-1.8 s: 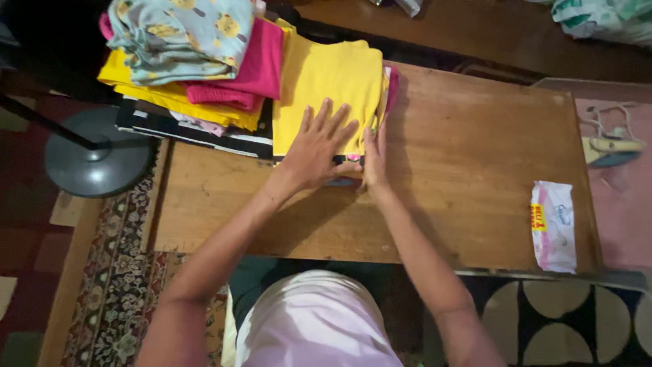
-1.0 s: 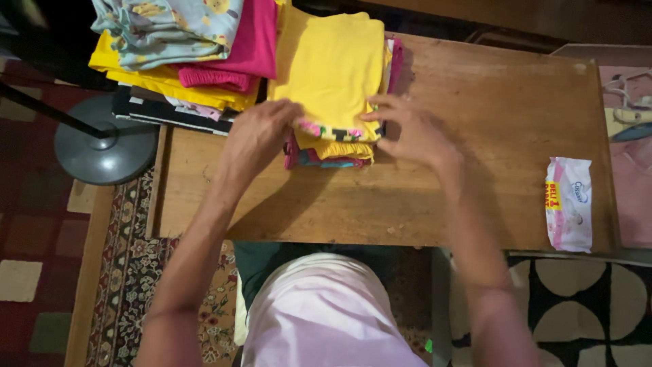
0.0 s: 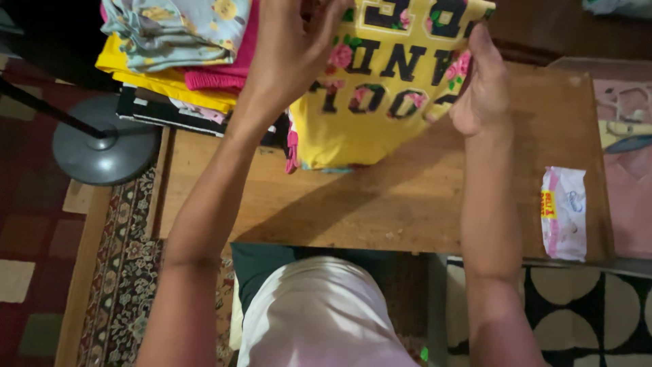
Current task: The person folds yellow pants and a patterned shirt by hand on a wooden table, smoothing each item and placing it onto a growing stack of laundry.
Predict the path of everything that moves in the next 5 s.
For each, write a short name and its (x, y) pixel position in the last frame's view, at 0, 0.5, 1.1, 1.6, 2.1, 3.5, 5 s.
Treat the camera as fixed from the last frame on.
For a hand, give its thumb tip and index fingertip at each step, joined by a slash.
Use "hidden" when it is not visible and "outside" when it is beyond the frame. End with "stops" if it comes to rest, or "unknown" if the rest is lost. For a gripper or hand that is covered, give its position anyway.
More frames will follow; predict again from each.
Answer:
yellow T-shirt with floral lettering: (387, 76) (393, 134) (366, 131) (343, 116) (387, 144) (429, 126) (464, 101)
yellow pants: (300, 89) (300, 89) (300, 89) (300, 89) (300, 89) (189, 304) (296, 188)
small stack of folded clothes: (306, 138) (306, 138) (306, 138) (306, 138) (306, 138) (306, 138) (443, 116)
left hand: outside/(334, 4) (394, 24)/(388, 15) (386, 118)/(396, 88) (339, 91)/(376, 85) (396, 117)/(402, 90) (168, 228)/(155, 188) (243, 229)/(224, 156)
right hand: (480, 27)/(444, 14) (397, 108)/(381, 94) (365, 143)/(394, 110) (353, 151)/(381, 101) (388, 157)/(402, 126) (449, 118)/(430, 82) (480, 110)/(481, 100)

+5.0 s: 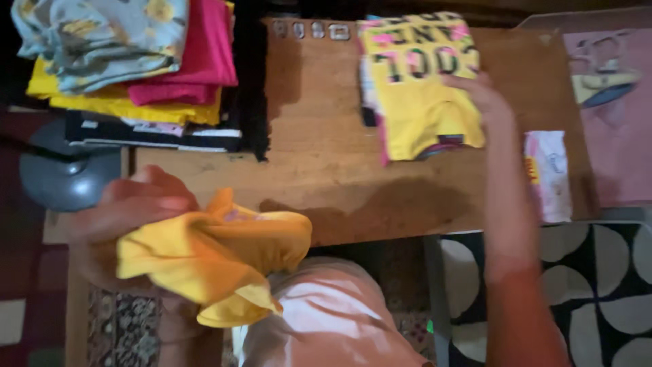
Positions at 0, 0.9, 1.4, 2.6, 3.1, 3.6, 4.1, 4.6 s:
yellow T-shirt with floral lettering: (423, 84) (550, 77) stops
yellow pants: (224, 255) (284, 220) (314, 162) (437, 138) (421, 67) (410, 22) (322, 150) (321, 156)
small stack of folded clothes: (407, 97) (510, 87) stops
left hand: (198, 282)/(165, 200) (322, 155)/(301, 121) (321, 50)/outside (410, 164)/(423, 102) unknown
right hand: (444, 83)/(444, 72) (447, 115)/(465, 94) (368, 159)/(370, 131) (498, 127)/(522, 80) unknown

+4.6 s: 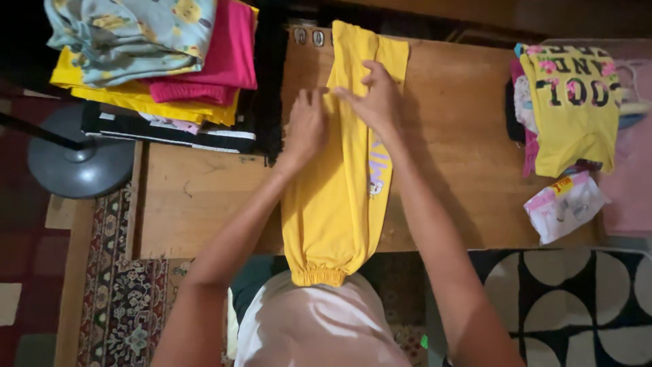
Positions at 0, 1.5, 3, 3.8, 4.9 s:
yellow pants: (338, 158) (344, 162) (353, 157) (362, 129) (350, 125)
left hand: (325, 118)/(324, 88) (366, 71)/(355, 60) (370, 55)/(354, 42) (356, 17)/(354, 10) (349, 206)/(343, 167)
right hand: (340, 93)/(367, 65) (383, 72)/(395, 59) (414, 51)/(418, 51) (419, 25)/(439, 5) (359, 155)/(376, 121)

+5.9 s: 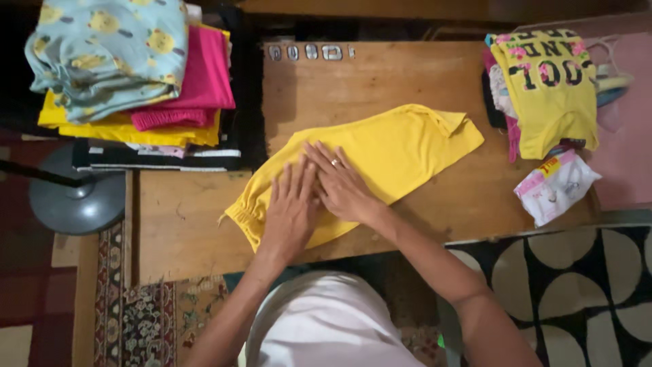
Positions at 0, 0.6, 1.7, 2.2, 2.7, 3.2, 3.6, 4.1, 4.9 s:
yellow pants: (359, 165) (344, 164) (344, 164) (344, 164) (344, 164) (342, 177) (326, 131) (333, 170) (333, 170)
left hand: (314, 199)/(312, 165) (300, 207)/(284, 172) (251, 211)/(244, 181) (257, 213)/(252, 181) (262, 209)/(251, 179) (259, 190)/(245, 178) (221, 203)/(232, 202) (298, 194)/(298, 164) (314, 227)/(296, 187)
right hand: (312, 184)/(308, 149) (366, 147)/(373, 118) (309, 175)/(302, 143) (367, 144)/(374, 115) (364, 139)/(369, 108) (429, 107)/(429, 92) (475, 96)/(474, 93) (321, 160)/(320, 126) (431, 108)/(445, 79)

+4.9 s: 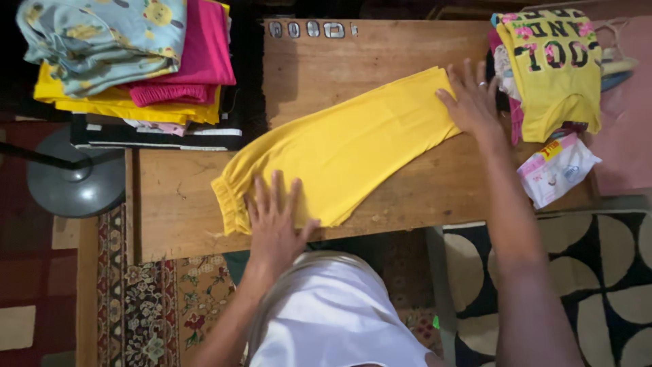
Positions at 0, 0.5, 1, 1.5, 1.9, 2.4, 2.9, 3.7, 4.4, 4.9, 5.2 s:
yellow pants: (336, 155) (336, 155) (336, 155) (336, 155) (336, 155) (336, 155) (336, 155) (324, 147) (338, 150) stops
left hand: (315, 214)/(296, 174) (306, 194)/(280, 156) (280, 190)/(278, 164) (232, 194)/(228, 168) (228, 195)/(216, 167) (232, 197)/(223, 172) (236, 198)/(224, 175) (222, 211)/(216, 197) (270, 203)/(264, 181) (279, 198)/(253, 160) (277, 199)/(252, 161)
right hand: (434, 94)/(447, 65) (361, 133)/(365, 96) (293, 189)/(282, 154) (315, 150)/(321, 113) (283, 179)/(275, 144) (362, 125)/(371, 98) (351, 132)/(355, 97) (451, 81)/(456, 67) (396, 133)/(394, 102) (373, 137)/(377, 103) (423, 113)/(443, 84)

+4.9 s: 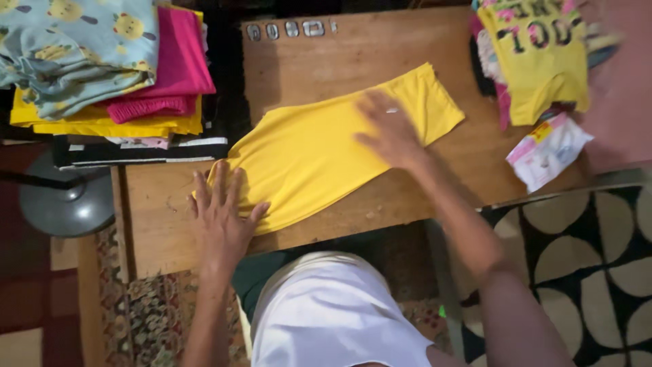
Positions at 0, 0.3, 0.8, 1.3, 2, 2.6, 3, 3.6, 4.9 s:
left hand: (267, 206)/(238, 169) (265, 207)/(237, 170) (262, 206)/(232, 172) (228, 205)/(219, 177) (220, 209)/(214, 179) (223, 205)/(202, 173) (224, 207)/(213, 174) (228, 210)/(215, 175) (227, 206)/(219, 179)
right hand: (359, 138)/(361, 104) (408, 110)/(427, 80) (332, 153)/(332, 118) (283, 173)/(284, 140) (405, 106)/(421, 74) (245, 188)/(235, 148) (374, 118)/(388, 82) (260, 185)/(256, 148) (435, 91)/(449, 86)

